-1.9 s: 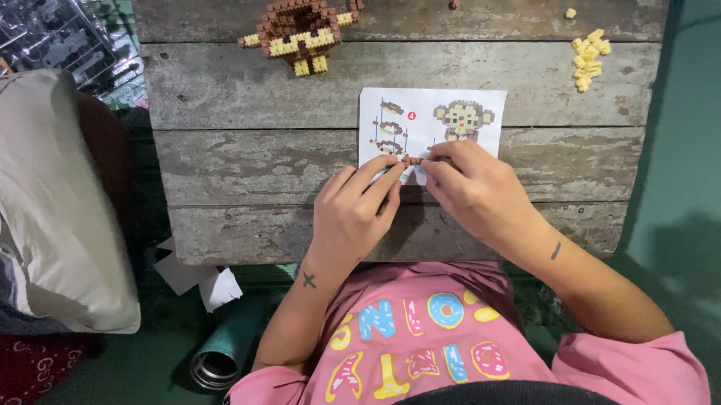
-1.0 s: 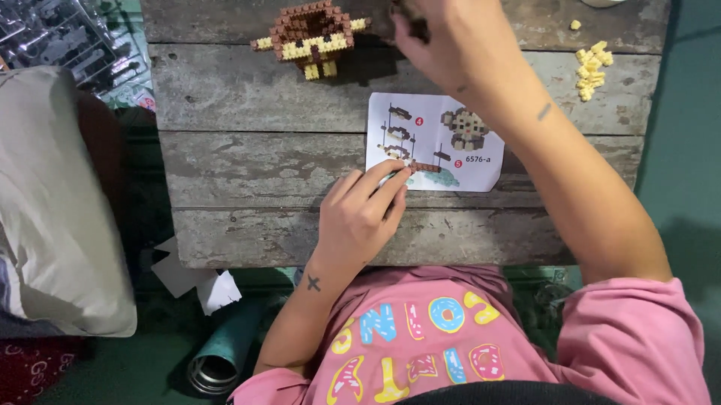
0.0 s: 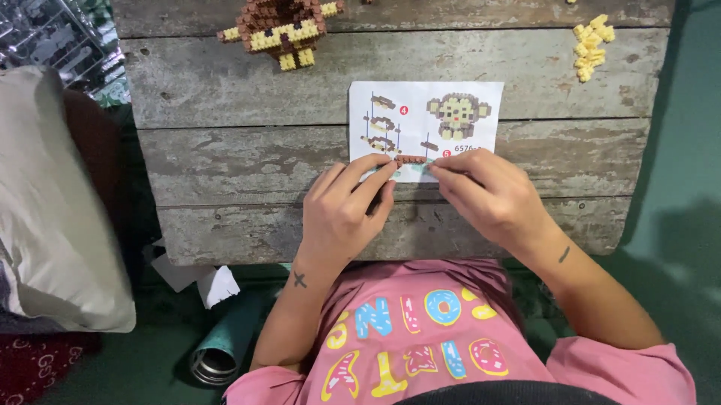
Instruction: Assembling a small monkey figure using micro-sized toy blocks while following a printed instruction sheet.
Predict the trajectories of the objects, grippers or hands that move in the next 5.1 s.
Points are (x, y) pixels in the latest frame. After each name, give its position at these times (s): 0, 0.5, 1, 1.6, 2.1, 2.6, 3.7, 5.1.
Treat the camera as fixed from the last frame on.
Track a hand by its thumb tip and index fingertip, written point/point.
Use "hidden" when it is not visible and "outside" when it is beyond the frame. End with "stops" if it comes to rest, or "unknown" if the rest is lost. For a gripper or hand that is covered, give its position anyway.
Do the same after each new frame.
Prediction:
left hand: (388, 176)/(395, 164) (390, 177)/(396, 164) (390, 178)/(396, 165) (390, 181)/(395, 164) (382, 181)/(387, 170) (383, 185)/(383, 174) (383, 175)/(389, 169) (384, 176)/(390, 168)
right hand: (444, 172)/(439, 172) (435, 170)/(427, 171) (433, 169)/(429, 169) (435, 165)/(428, 164) (425, 128)/(432, 131) (390, 7)/(389, 8) (446, 168)/(440, 167) (430, 170)/(427, 169)

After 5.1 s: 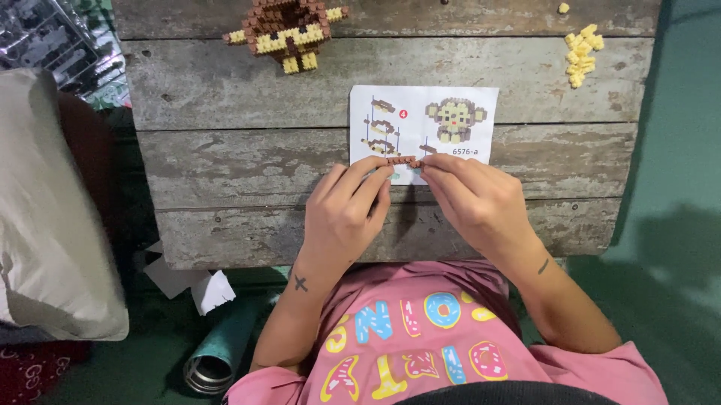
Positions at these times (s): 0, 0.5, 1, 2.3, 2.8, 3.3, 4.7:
left hand: (385, 177)/(390, 169) (383, 180)/(389, 175) (395, 191)/(400, 175) (407, 195)/(401, 171) (390, 192)/(397, 172) (389, 188)/(395, 174) (384, 174)/(392, 172)
right hand: (430, 171)/(426, 169) (439, 23)/(448, 30) outside/(439, 3) (430, 159)/(428, 158) (464, 40)/(443, 27) (452, 79)/(444, 79) (441, 168)/(439, 167)

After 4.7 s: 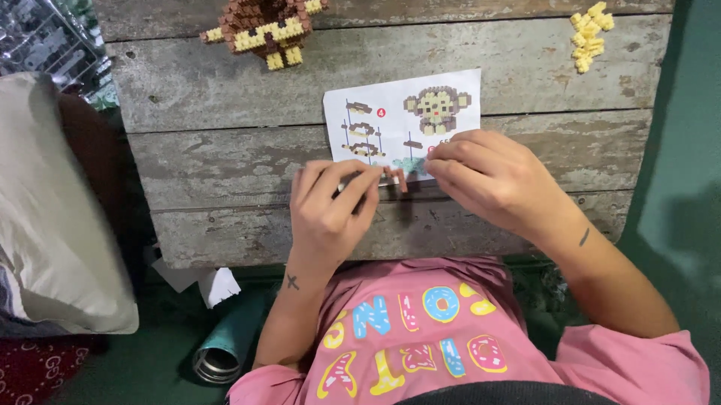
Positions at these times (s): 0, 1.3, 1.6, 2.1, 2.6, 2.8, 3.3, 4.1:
oblong yellow micro block: hidden hidden hidden hidden hidden (601, 48) (532, 95) (418, 163)
left hand: (373, 174)/(381, 172) (369, 169)/(380, 167) (369, 169)/(378, 167) (370, 170)/(379, 167) (372, 171)/(379, 170) (373, 169)/(379, 167) (381, 179)/(380, 178) (392, 180)/(390, 178)
right hand: (434, 166)/(432, 165) (412, 176)/(413, 182) (412, 177)/(413, 184) (407, 183)/(412, 185) (544, 95)/(524, 85) (603, 44)/(612, 32) (543, 86)/(536, 88) (429, 165)/(426, 167)

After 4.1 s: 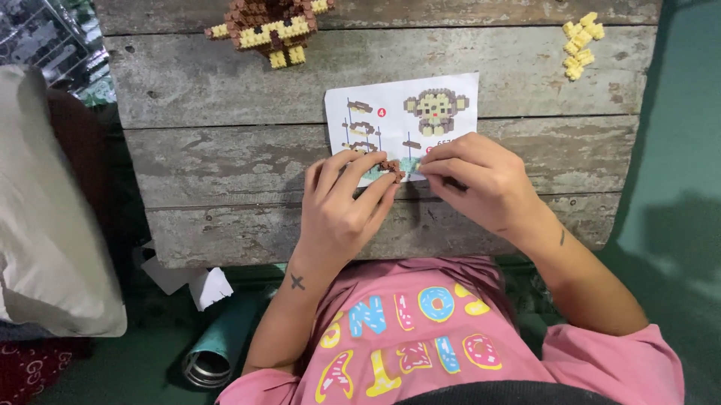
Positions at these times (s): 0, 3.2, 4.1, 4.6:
oblong yellow micro block: (418, 163) (403, 179) stops
tiny brown micro block: hidden (409, 3) (421, 162) (410, 169)
left hand: (393, 180)/(391, 177) (366, 175)/(375, 171) (387, 182)/(391, 178) (387, 182)/(388, 179)
right hand: (429, 166)/(426, 168) (427, 12)/(422, 11) (432, 167)/(430, 165) (425, 162)/(417, 159)

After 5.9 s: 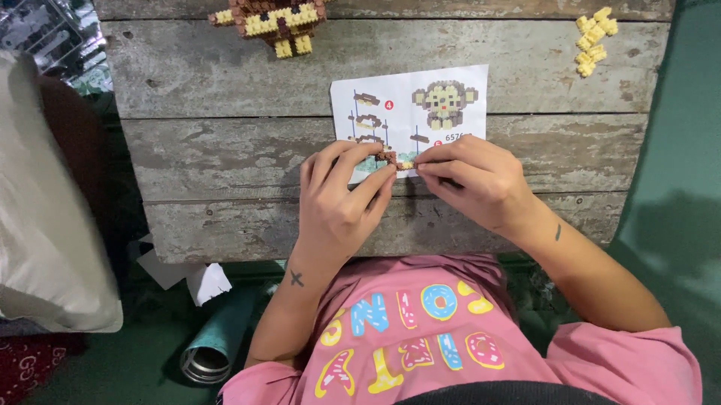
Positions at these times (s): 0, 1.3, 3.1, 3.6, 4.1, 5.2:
brown block strip assembly: (388, 156) (422, 132) (438, 114) stops
oblong yellow micro block: (406, 165) (459, 151) (477, 137) stops
tiny brown micro block: (415, 164) (466, 150) (485, 138) stops
left hand: (389, 173)/(391, 170) (355, 167)/(354, 130) (377, 96)/(390, 79) (371, 69)/(378, 65) (375, 61)/(386, 47) (394, 13)/(391, 14)
right hand: (423, 163)/(422, 167) (470, 151)/(471, 157) unknown

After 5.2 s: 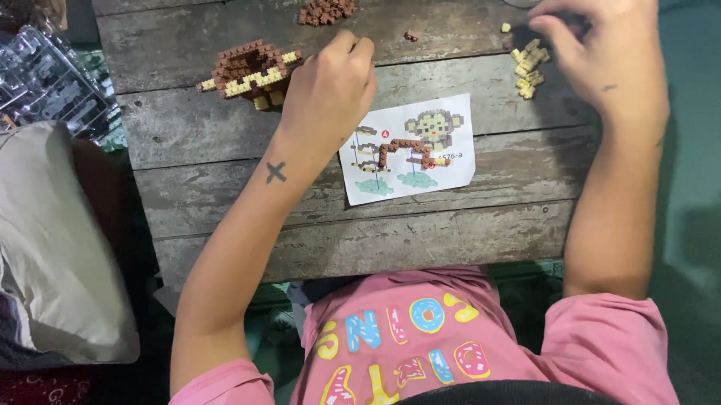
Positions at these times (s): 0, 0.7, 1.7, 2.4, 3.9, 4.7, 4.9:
small brown block piece: hidden (382, 92) (395, 113) (390, 110) hidden hidden hidden
tiny yellow micro block: hidden (533, 8) (403, 115) (396, 111) (383, 101) stops
left hand: (362, 63)/(360, 64) (379, 97)/(386, 89) (394, 117)/(393, 100) (393, 114)/(391, 97) (372, 105)/(375, 103) stops
right hand: (536, 18)/(534, 20) (540, 12)/(539, 16) (401, 111)/(404, 123) (400, 108)/(394, 117) (411, 107)/(407, 100) (410, 103)/(403, 101) (407, 106)/(401, 104)

